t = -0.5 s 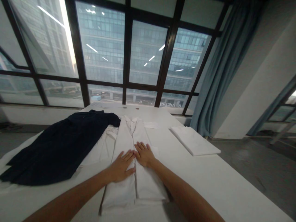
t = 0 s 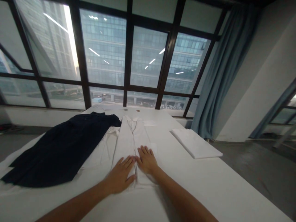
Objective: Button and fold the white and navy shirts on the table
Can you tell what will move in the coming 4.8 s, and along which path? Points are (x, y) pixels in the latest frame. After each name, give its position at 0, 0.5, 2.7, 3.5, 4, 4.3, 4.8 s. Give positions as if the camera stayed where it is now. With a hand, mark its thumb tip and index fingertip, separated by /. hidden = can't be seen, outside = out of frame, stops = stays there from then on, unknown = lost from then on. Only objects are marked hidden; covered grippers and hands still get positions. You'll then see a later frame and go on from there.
left hand: (136, 178)/(137, 162) (133, 178)/(135, 165) (123, 126)/(120, 129) (116, 150)/(113, 147) (116, 154)/(116, 147) (116, 153)/(116, 149) (116, 153)/(114, 151)
right hand: (136, 158)/(139, 150) (151, 155)/(150, 150) (145, 134)/(147, 132) (149, 155)/(151, 150) (148, 156)/(150, 150) (150, 155)/(152, 149) (147, 153)/(150, 150)

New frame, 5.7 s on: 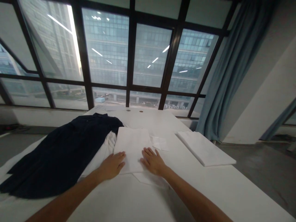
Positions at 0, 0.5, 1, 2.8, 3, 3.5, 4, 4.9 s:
white button-up shirt: (133, 149) (133, 149) (135, 149) (211, 150) stops
navy short-sleeved shirt: (62, 153) (62, 153) (62, 153) (62, 153) (62, 153) (63, 147) (83, 138) (145, 161)
left hand: (126, 160)/(128, 153) (129, 138)/(128, 134) (133, 160)/(135, 150) (127, 159)/(130, 152) (123, 152)/(126, 147) (100, 135)/(100, 138) (115, 112)/(115, 113) (130, 165)/(131, 157)
right hand: (141, 157)/(141, 148) (139, 138)/(141, 133) (147, 145)/(153, 148) (182, 142)/(181, 141) (154, 149)/(153, 144) (139, 151)/(131, 147) (132, 122)/(131, 128) (171, 149)/(171, 149)

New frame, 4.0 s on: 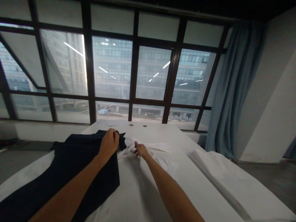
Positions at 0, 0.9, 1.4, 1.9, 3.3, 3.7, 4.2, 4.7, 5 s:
navy short-sleeved shirt: (76, 170) (156, 209) outside outside (142, 203) (142, 193) (143, 188) (144, 195) (145, 192)
left hand: (117, 134)/(118, 135) (135, 215)/(136, 198) outside/(134, 220) outside (100, 150)/(96, 152) (127, 148)/(126, 148) (127, 143)/(126, 144) (138, 152)/(139, 153) (142, 151)/(141, 152)
right hand: (136, 143)/(134, 149) (186, 180)/(185, 180) (177, 199)/(172, 191) (171, 205)/(167, 193) (186, 168)/(187, 167) (155, 151)/(156, 149) (156, 148)/(156, 147) (143, 153)/(146, 153) (145, 151)/(145, 151)

